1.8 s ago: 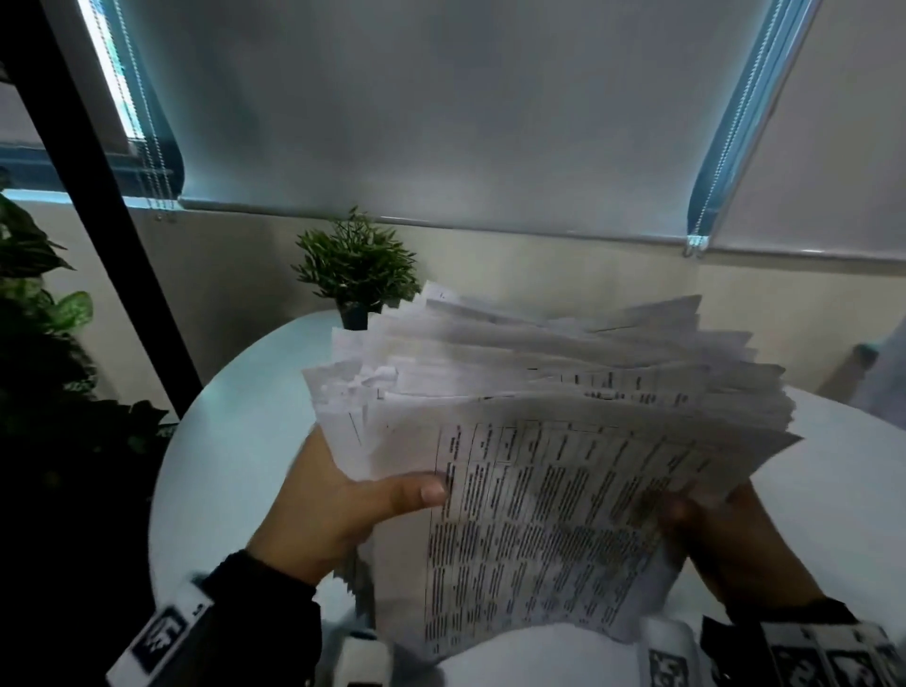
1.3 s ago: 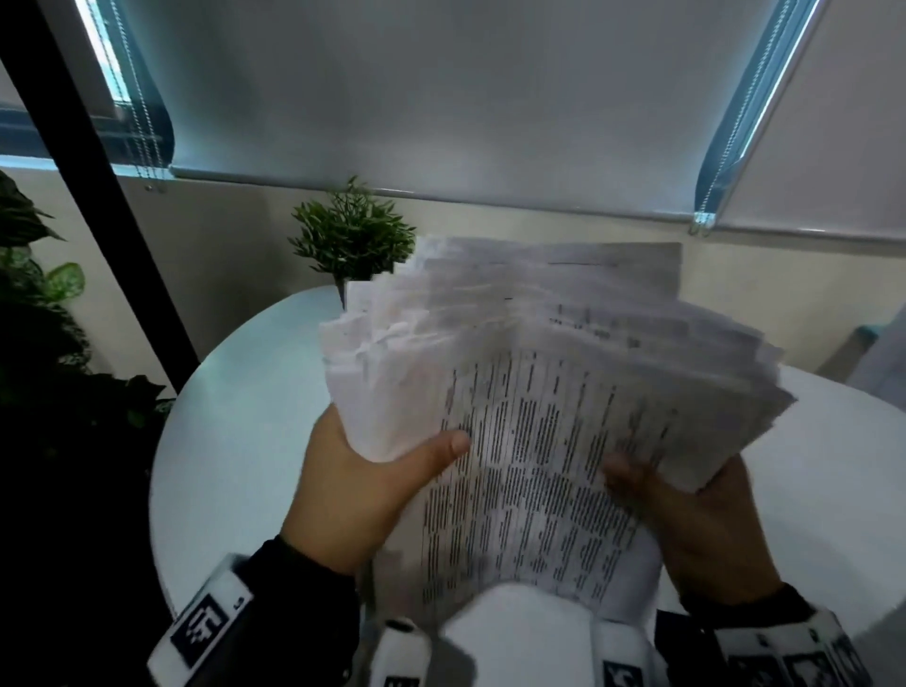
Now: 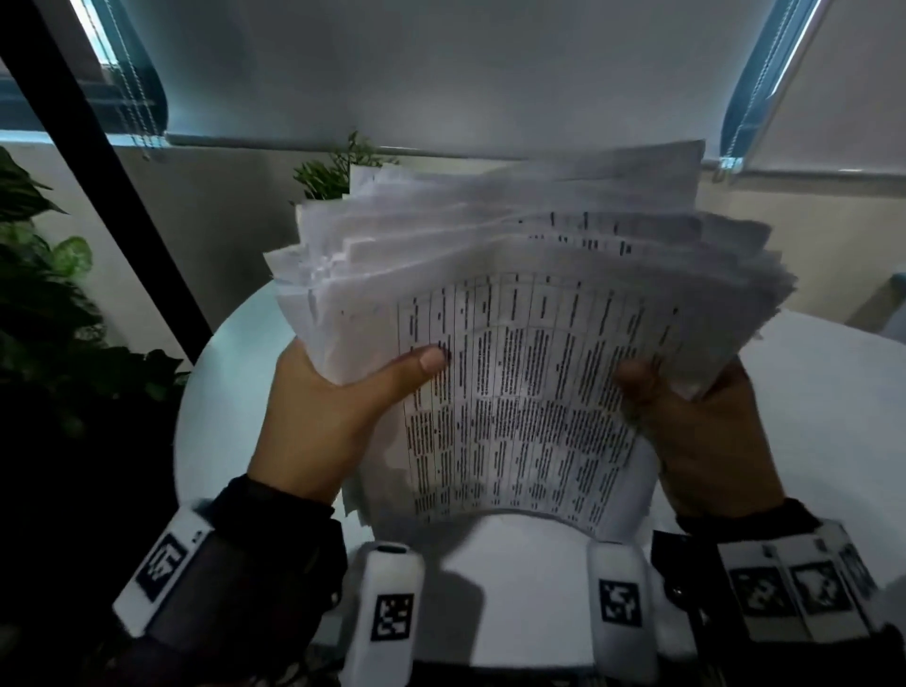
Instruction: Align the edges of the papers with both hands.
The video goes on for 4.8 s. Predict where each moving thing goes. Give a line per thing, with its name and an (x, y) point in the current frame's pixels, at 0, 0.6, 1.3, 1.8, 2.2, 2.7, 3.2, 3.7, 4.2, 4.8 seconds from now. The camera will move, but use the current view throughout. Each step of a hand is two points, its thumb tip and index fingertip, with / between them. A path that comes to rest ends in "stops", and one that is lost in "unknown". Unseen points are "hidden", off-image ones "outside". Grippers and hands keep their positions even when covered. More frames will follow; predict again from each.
stack of printed papers: (517, 347) (514, 380) (512, 368) (509, 361) (493, 373) (512, 374) (497, 375) (494, 319) (482, 359) (481, 358)
left hand: (443, 369)/(416, 307) (448, 380)/(389, 288) (416, 345)/(360, 286) (444, 367)/(392, 297) (425, 347)/(382, 285) (455, 398)/(419, 322) (437, 376)/(405, 329) (433, 354)/(388, 304) (421, 356)/(381, 296) (420, 357)/(393, 323)
right hand: (626, 381)/(627, 306) (631, 412)/(641, 317) (630, 355)/(644, 280) (603, 360)/(608, 299) (629, 344)/(643, 283) (583, 394)/(599, 334) (596, 371)/(601, 313) (596, 328)/(621, 265) (575, 350)/(593, 293) (552, 378)/(572, 328)

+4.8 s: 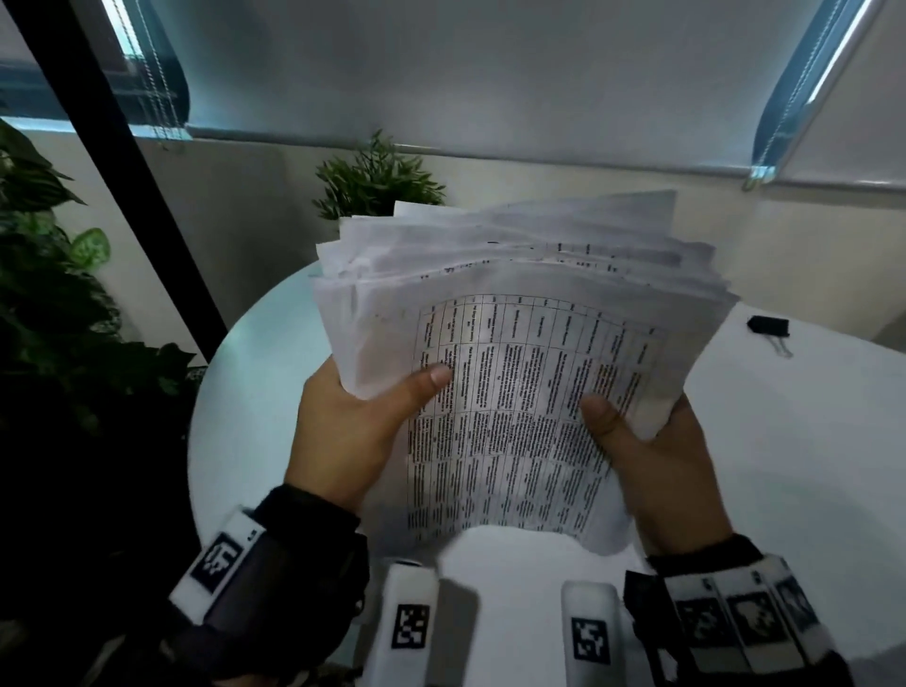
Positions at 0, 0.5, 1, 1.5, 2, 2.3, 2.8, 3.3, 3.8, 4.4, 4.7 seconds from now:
stack of printed papers: (514, 375) (533, 375) (528, 361) (527, 378) (506, 378) (519, 352) (507, 375) (490, 293) (613, 319) (568, 381) (565, 382)
left hand: (451, 372)/(422, 334) (464, 371)/(437, 331) (460, 344)/(410, 284) (442, 334)/(367, 263) (444, 343)/(393, 280) (442, 352)/(413, 298) (440, 347)/(403, 285) (397, 321)/(362, 285) (382, 335)/(382, 271) (462, 401)/(444, 360) (487, 435)/(464, 353)
right hand: (592, 401)/(609, 346) (629, 391)/(633, 335) (646, 377)/(648, 313) (656, 361)/(665, 295) (597, 401)/(619, 328) (612, 371)/(634, 311) (599, 374)/(630, 315) (576, 465)/(593, 392) (677, 425)/(675, 378) (665, 413)/(660, 369) (631, 447)/(654, 363)

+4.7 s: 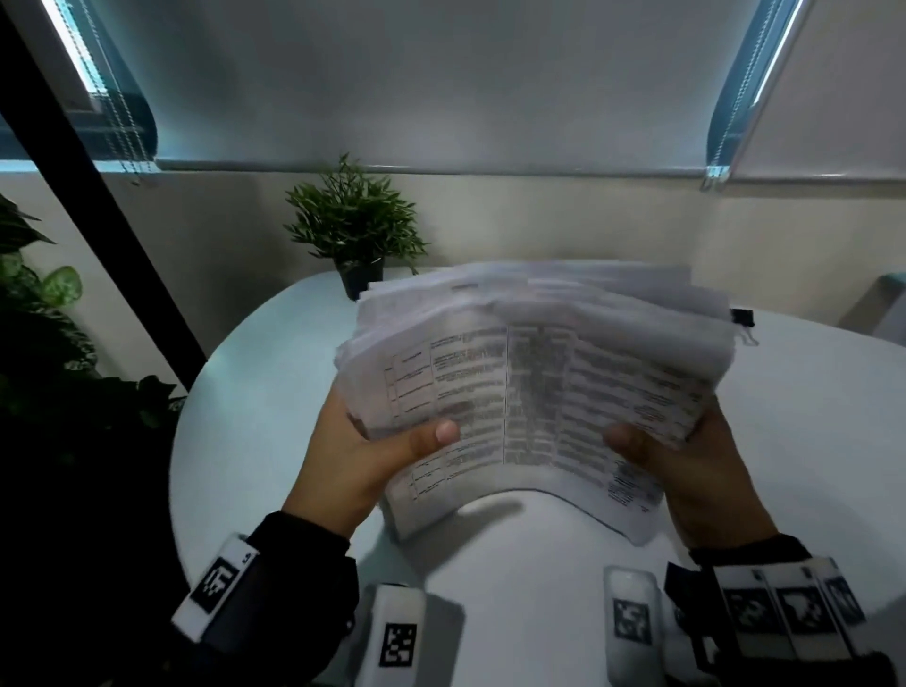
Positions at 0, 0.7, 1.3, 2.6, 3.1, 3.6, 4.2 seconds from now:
stack of printed papers: (531, 385) (536, 381) (512, 415) (522, 390) (511, 410) (502, 413) (510, 400)
left hand: (458, 442)/(433, 365) (437, 392)/(393, 325) (439, 413)/(408, 358) (427, 410)/(412, 342) (417, 415)/(374, 325) (434, 406)/(383, 333) (411, 385)/(373, 328)
right hand: (596, 443)/(617, 361) (615, 412)/(646, 346) (589, 424)/(611, 360) (619, 421)/(632, 346) (616, 425)/(627, 352) (589, 427)/(614, 349) (611, 423)/(622, 346)

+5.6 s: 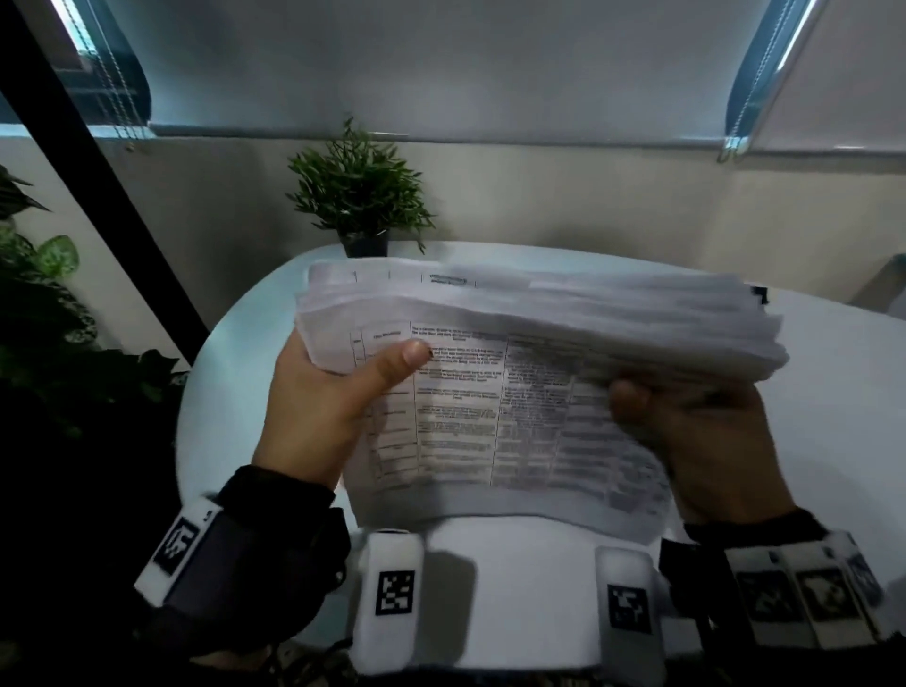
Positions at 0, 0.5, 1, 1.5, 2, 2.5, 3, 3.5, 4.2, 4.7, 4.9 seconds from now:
stack of printed papers: (524, 390) (534, 375) (532, 380) (480, 281) (609, 257) (547, 332) (533, 374) (552, 384) (528, 402) (529, 383) (531, 367)
left hand: (438, 363)/(404, 313) (425, 366)/(396, 307) (423, 345)/(354, 268) (354, 293)/(319, 254) (403, 321)/(391, 287) (456, 356)/(438, 323) (468, 365)/(425, 295) (471, 367)/(432, 290) (436, 362)/(382, 279) (460, 375)/(412, 304) (457, 365)/(417, 304)
right hand: (620, 401)/(618, 346) (617, 401)/(633, 340) (663, 336)/(678, 286) (622, 402)/(674, 316) (680, 376)/(676, 301) (607, 372)/(672, 301) (626, 411)/(638, 341) (621, 443)/(652, 351) (652, 418)/(640, 320) (629, 413)/(637, 328) (618, 386)/(631, 307)

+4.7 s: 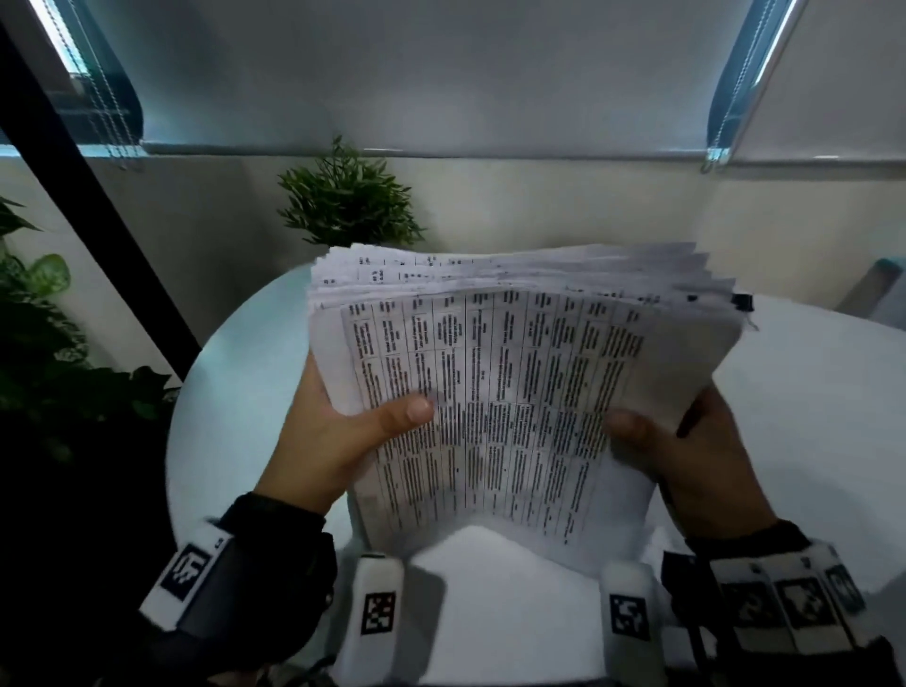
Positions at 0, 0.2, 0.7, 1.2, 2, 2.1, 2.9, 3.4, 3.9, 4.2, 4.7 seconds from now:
stack of printed papers: (512, 397) (514, 381) (517, 366) (512, 403) (502, 382) (490, 398) (493, 401) (481, 393) (465, 251) (558, 276) (547, 328)
left hand: (442, 391)/(398, 320) (441, 380)/(402, 320) (439, 369)/(389, 306) (426, 366)/(393, 303) (412, 356)/(377, 294) (424, 377)/(397, 321) (418, 362)/(392, 311) (426, 385)/(395, 338) (357, 306)/(321, 266) (387, 334)/(361, 263) (428, 354)/(418, 327)
right hand: (608, 425)/(618, 340) (597, 399)/(612, 319) (598, 402)/(607, 341) (617, 388)/(626, 325) (572, 412)/(609, 332) (568, 415)/(595, 340) (593, 374)/(613, 314) (547, 420)/(566, 354) (584, 398)/(588, 355) (645, 394)/(623, 337) (635, 381)/(644, 324)

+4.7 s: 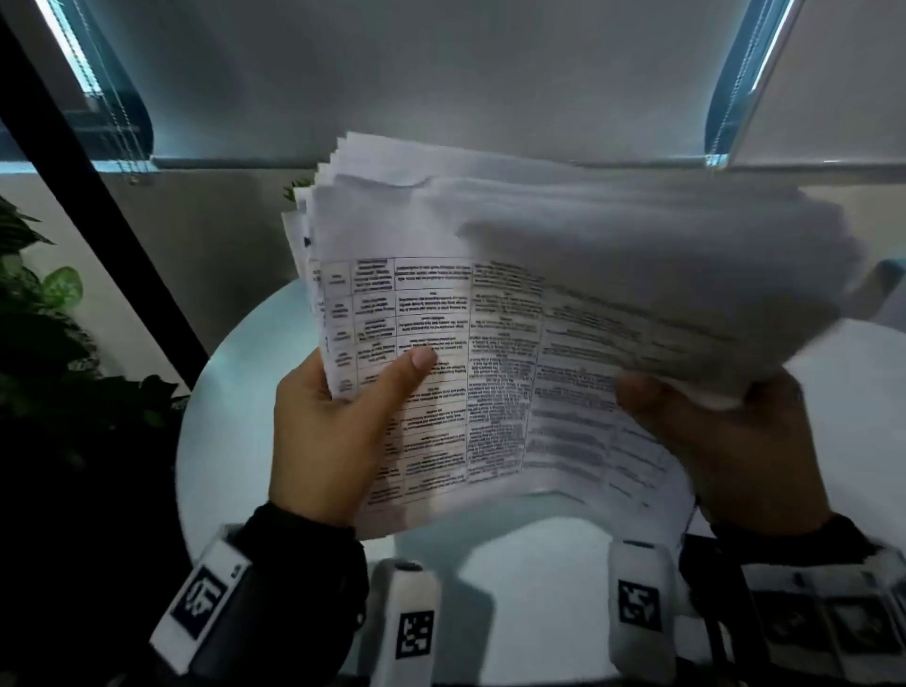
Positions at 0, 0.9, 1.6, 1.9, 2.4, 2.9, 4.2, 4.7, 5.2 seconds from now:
stack of printed papers: (545, 333) (498, 365) (506, 425) (511, 445) (524, 359) (510, 425) (514, 413) (524, 422) (476, 381)
left hand: (430, 360)/(420, 333) (427, 397)/(397, 352) (419, 446)/(407, 363) (424, 435)/(408, 371) (416, 363)/(389, 325) (404, 390)/(372, 329) (401, 384)/(356, 300) (395, 379)/(366, 322) (354, 346)/(311, 335)
right hand: (632, 384)/(640, 328) (585, 412)/(611, 353) (638, 433)/(637, 342) (609, 439)/(654, 459) (633, 390)/(670, 338) (634, 421)/(681, 305) (756, 339)/(750, 320) (826, 336)/(715, 303) (608, 533)/(609, 352)

